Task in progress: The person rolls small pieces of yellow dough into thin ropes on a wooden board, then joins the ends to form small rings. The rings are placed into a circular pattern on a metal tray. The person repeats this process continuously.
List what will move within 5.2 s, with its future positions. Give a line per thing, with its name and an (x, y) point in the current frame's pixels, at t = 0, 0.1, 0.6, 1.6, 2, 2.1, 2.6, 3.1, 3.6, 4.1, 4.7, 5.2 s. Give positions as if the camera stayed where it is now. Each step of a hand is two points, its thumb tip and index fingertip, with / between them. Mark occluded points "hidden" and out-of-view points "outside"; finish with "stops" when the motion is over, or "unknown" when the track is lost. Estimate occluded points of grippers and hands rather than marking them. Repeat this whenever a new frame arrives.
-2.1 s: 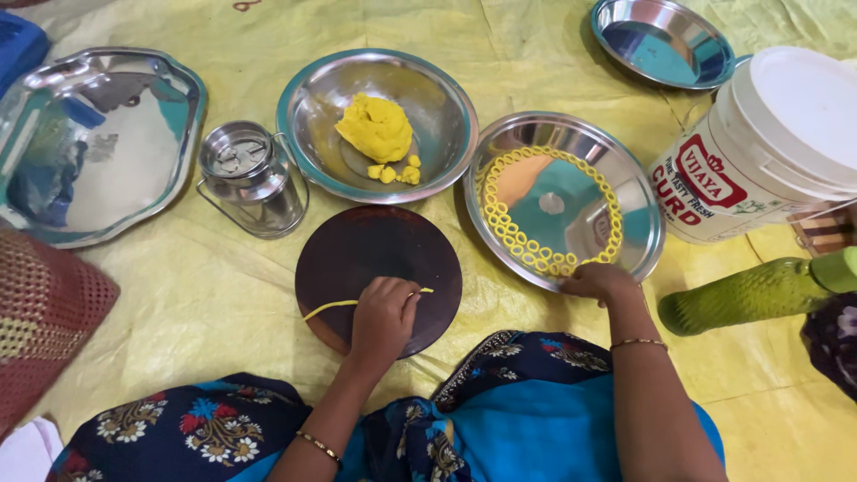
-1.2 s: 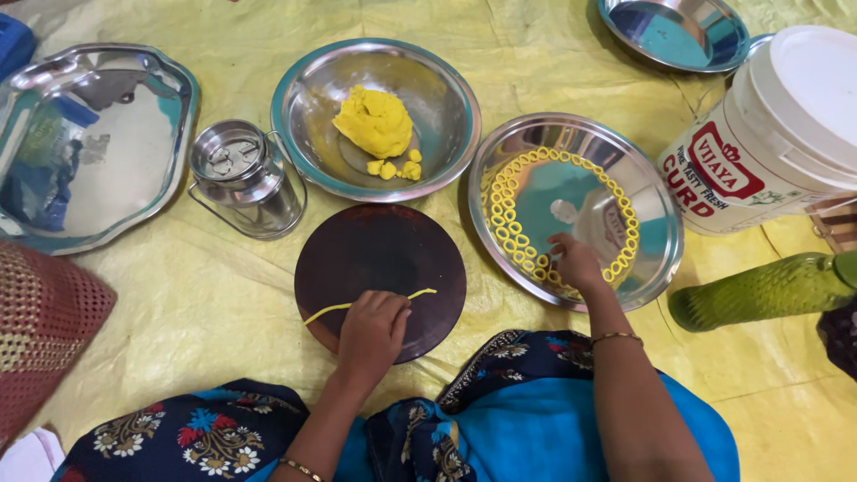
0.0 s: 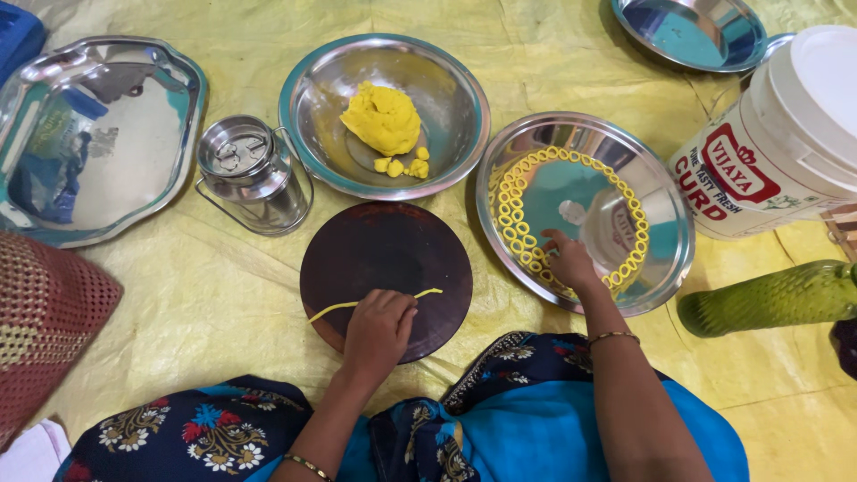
left hand: (413, 309)/(413, 303) (413, 308)/(412, 303) (411, 308)/(412, 303) (364, 280)/(364, 277) (330, 266)/(325, 262) (319, 263)/(311, 256) (391, 304)/(385, 288) (383, 288)/(378, 277) (382, 288)/(377, 277) (413, 308)/(394, 278) (459, 336)/(427, 290) (459, 345)/(421, 297)
right hand: (553, 256)/(544, 234) (552, 256)/(543, 233) (559, 255)/(555, 233) (526, 229)/(527, 224) (433, 274)/(433, 260) (433, 276)/(434, 262) (437, 298)/(434, 275) (419, 325)/(438, 279) (417, 325)/(438, 281) (468, 286)/(478, 256) (466, 275)/(484, 251) (465, 275)/(489, 248)

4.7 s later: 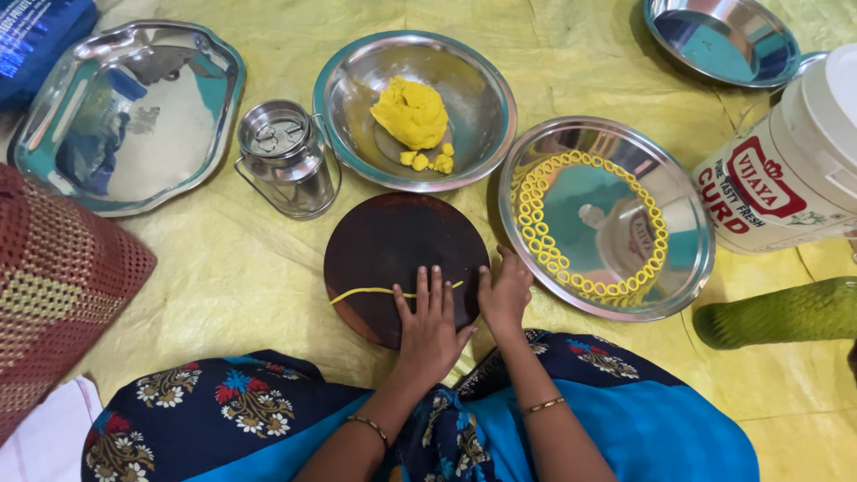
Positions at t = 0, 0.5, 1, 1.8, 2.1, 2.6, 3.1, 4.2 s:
left hand: (474, 327)/(444, 280) (473, 335)/(439, 286) (471, 330)/(437, 282) (454, 328)/(422, 280) (464, 328)/(438, 278) (468, 335)/(444, 286) (470, 347)/(444, 292) (427, 303)/(422, 281)
right hand: (483, 270)/(502, 247) (482, 269)/(507, 244) (480, 270)/(509, 243) (478, 270)/(505, 245) (478, 271)/(504, 246) (478, 270)/(504, 245) (477, 269)/(504, 244) (466, 288)/(463, 279)

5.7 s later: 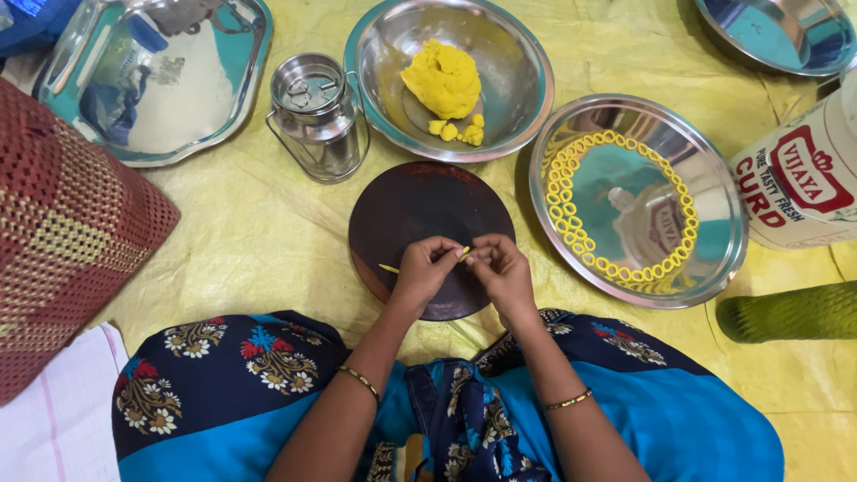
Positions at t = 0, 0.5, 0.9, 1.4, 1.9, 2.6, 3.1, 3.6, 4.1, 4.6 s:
right hand: (470, 260)/(474, 243) (470, 261)/(477, 246) (474, 259)/(473, 253) (464, 269)/(456, 253) (462, 267)/(460, 257) (464, 267)/(463, 258) (465, 265)/(470, 247) (465, 268)/(466, 245) (464, 273)/(466, 240) (471, 264)/(475, 237)

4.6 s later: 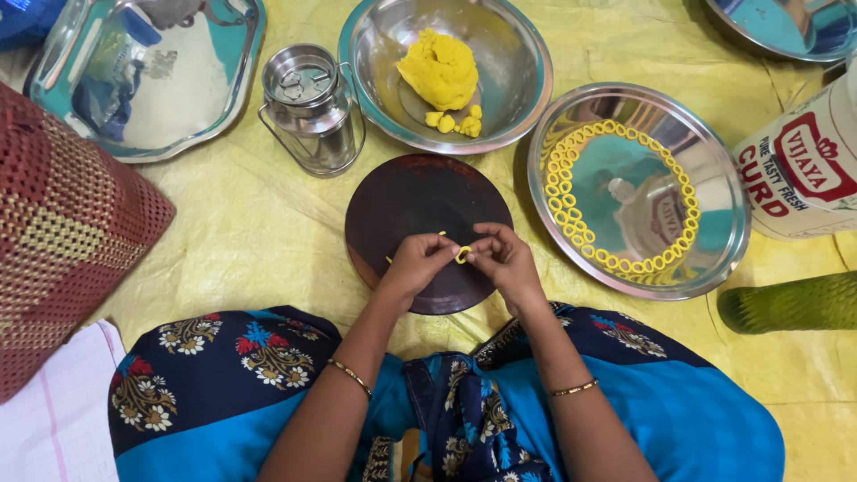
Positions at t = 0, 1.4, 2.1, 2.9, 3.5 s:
small yellow dough ring: (463, 254) (449, 239) stops
left hand: (458, 251)/(459, 253) (440, 234)/(444, 237) (446, 238)/(450, 242) (444, 236)/(446, 246) (444, 234)/(450, 239)

